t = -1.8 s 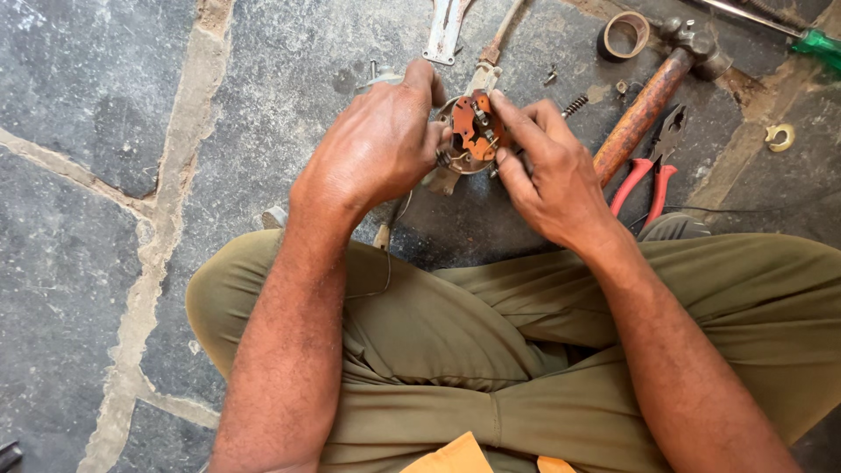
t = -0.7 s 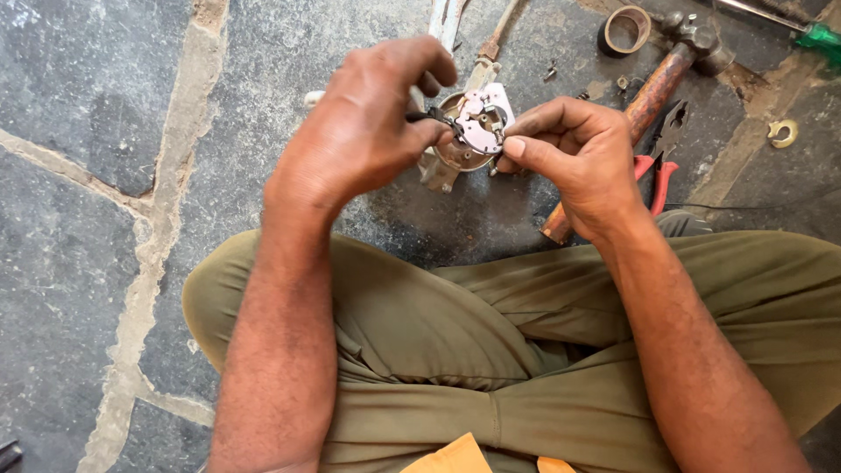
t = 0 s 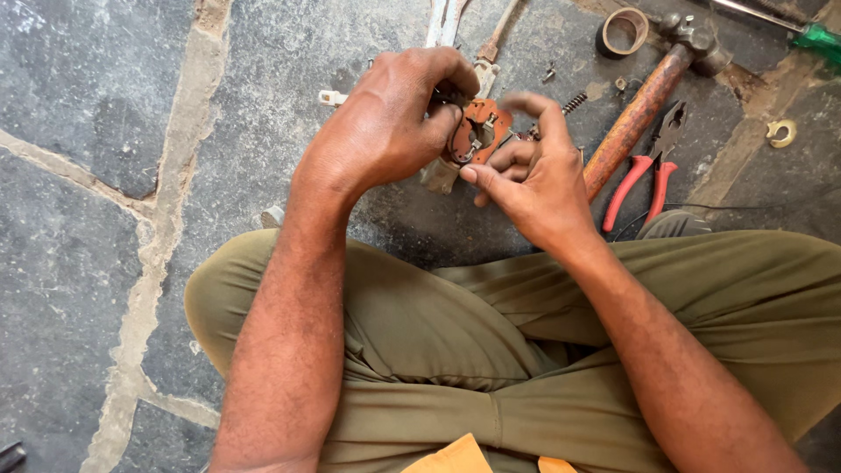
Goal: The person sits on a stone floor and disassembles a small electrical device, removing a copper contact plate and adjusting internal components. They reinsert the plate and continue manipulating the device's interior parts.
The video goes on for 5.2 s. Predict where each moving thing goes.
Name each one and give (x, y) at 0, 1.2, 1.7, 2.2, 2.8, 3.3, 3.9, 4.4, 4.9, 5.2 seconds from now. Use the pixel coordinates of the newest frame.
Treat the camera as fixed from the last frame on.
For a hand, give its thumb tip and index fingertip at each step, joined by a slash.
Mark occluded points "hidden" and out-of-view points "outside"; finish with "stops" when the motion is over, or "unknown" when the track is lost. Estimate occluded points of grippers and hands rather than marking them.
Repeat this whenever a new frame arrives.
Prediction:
orange contact plate with wires: (478, 130) (462, 110) (459, 107) (469, 98) (459, 103) (461, 104) (458, 99) (449, 97) (450, 98) (454, 107)
left hand: (440, 107)/(459, 89) (443, 76)/(451, 48) (435, 68)/(448, 33) (455, 45)/(467, 17) (440, 56)/(459, 33) (427, 73)/(440, 48) (422, 68)/(427, 41) (426, 76)/(415, 49) (423, 82)/(428, 51) (433, 93)/(439, 69)
right hand: (475, 174)/(508, 113) (457, 152)/(495, 77) (457, 150)/(489, 75) (501, 96)/(498, 72) (494, 106)/(492, 90) (494, 104)/(498, 82) (503, 98)/(498, 71) (467, 127)/(480, 70) (455, 139)/(487, 53) (453, 142)/(496, 44)

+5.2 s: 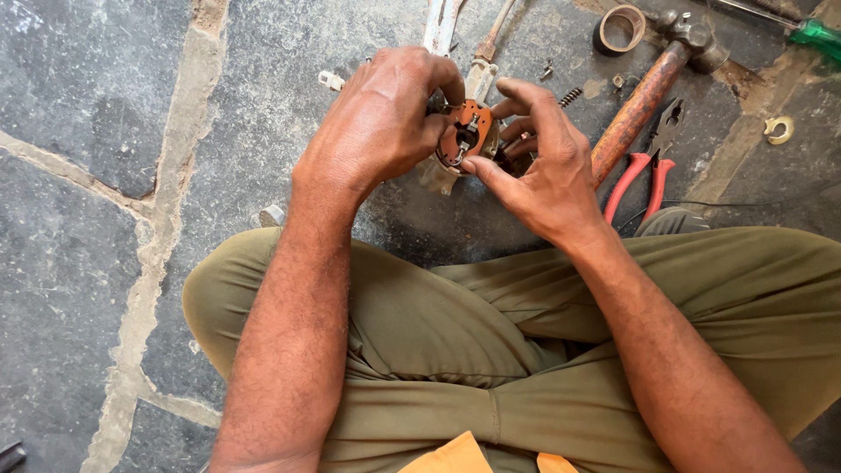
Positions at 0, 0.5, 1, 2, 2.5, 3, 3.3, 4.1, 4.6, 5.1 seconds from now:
orange contact plate with wires: (465, 134) (462, 133) (464, 131) (457, 131) (455, 128) (460, 125) (460, 125) (456, 124) (463, 109) (484, 119)
left hand: (447, 123)/(451, 102) (442, 113)/(451, 93) (440, 116)/(452, 102) (430, 116)/(436, 96) (416, 104)/(422, 88) (419, 101)/(424, 83) (418, 100)/(425, 84) (417, 103)/(433, 86) (418, 90)/(429, 71) (425, 97)/(450, 71)
right hand: (465, 164)/(502, 80) (458, 177)/(495, 81) (462, 178)/(484, 111) (453, 174)/(497, 92) (452, 176)/(489, 84) (459, 169)/(490, 89) (455, 172)/(484, 95) (459, 158)/(486, 104) (461, 162)/(490, 91) (512, 107)/(497, 85)

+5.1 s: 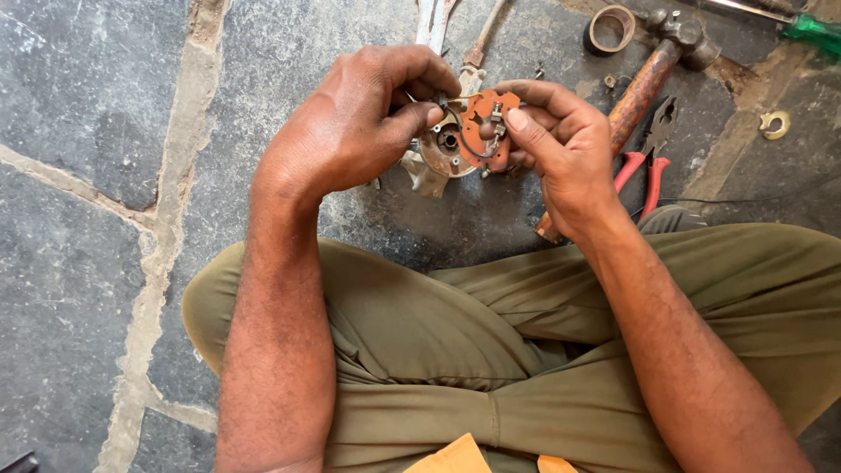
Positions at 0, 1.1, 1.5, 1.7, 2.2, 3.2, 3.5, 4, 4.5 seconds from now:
left hand: (426, 110)/(450, 83) (447, 136)/(457, 107) (439, 127)/(445, 104) (441, 123)/(448, 104) (445, 120)/(459, 96) (433, 96)/(446, 87) (434, 105)/(451, 102) (456, 106)/(462, 89) (464, 89)/(468, 86)

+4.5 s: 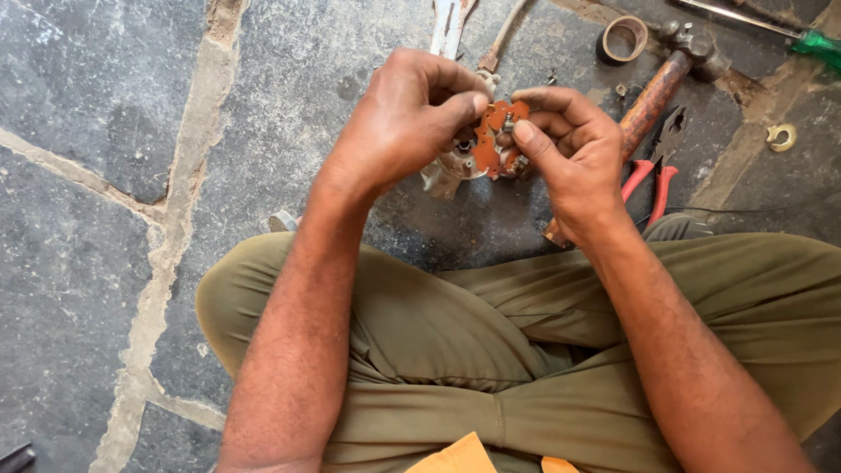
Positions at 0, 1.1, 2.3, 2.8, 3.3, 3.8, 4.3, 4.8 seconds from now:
orange contact plate with wires: (499, 138) (506, 134) (496, 141) (498, 143) (497, 138) (489, 139) (490, 146) (478, 160)
left hand: (478, 102)/(481, 99) (474, 148)/(482, 127) (476, 130)/(484, 121) (466, 132)/(476, 123) (466, 142)/(479, 129) (472, 109)/(480, 109) (479, 112)/(479, 104) (462, 125)/(469, 113)
right hand: (520, 128)/(520, 101) (516, 141)/(532, 150) (504, 149)/(519, 132) (502, 148)/(506, 131) (509, 149)/(512, 142) (495, 146)/(507, 117) (501, 142)/(505, 118) (493, 156)/(495, 134)

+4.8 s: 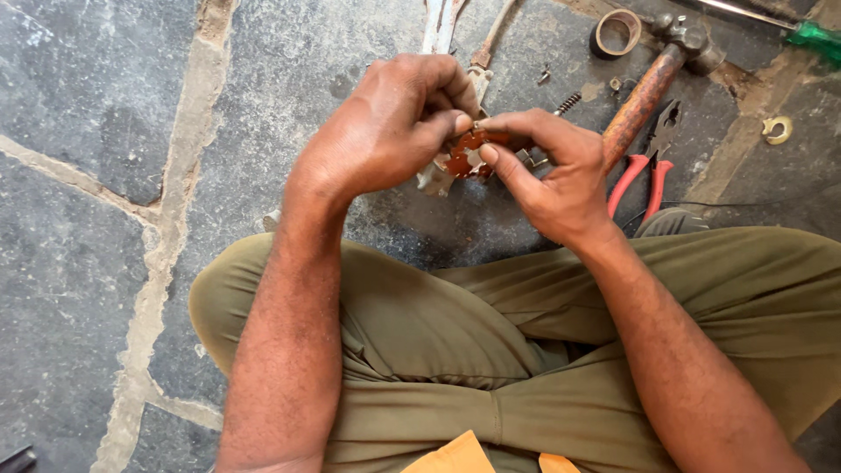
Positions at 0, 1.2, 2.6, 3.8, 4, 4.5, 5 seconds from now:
orange contact plate with wires: (472, 152) (474, 127) (465, 91) (455, 81) (458, 82) (462, 90) (465, 85)
left hand: (456, 117)/(462, 104) (458, 119)/(463, 80) (476, 97)/(461, 66) (463, 76)/(468, 52) (466, 79)/(471, 52) (473, 90)/(478, 72) (471, 86)/(482, 66)
right hand: (487, 148)/(489, 125) (503, 133)/(502, 117) (498, 115)/(484, 95) (495, 107)/(500, 73) (497, 108)/(501, 73) (501, 112)/(509, 80) (505, 109)/(513, 73)

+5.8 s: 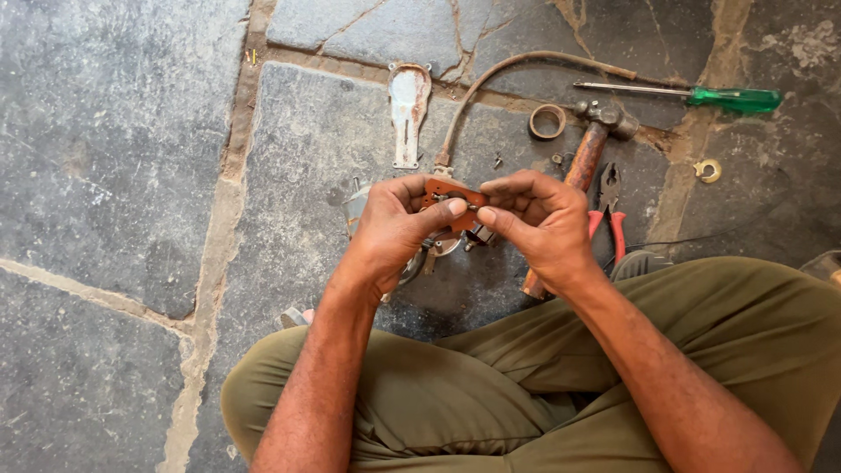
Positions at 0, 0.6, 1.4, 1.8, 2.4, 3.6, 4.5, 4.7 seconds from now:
orange contact plate with wires: (453, 205) (463, 207) (462, 186) (481, 176) (502, 182) (515, 164) (525, 170) (528, 159)
left hand: (461, 203)/(468, 193) (471, 206)/(479, 200) (469, 187)/(464, 159) (482, 211)/(475, 129) (489, 216)/(495, 132) (493, 192)/(501, 153) (502, 187)/(501, 167) (506, 189)/(509, 169)
right hand: (487, 214)/(490, 190) (501, 214)/(502, 190) (500, 200)/(495, 182) (518, 195)/(511, 156) (529, 185)/(512, 184) (520, 179)/(520, 161) (532, 176)/(529, 170) (536, 173)/(529, 164)

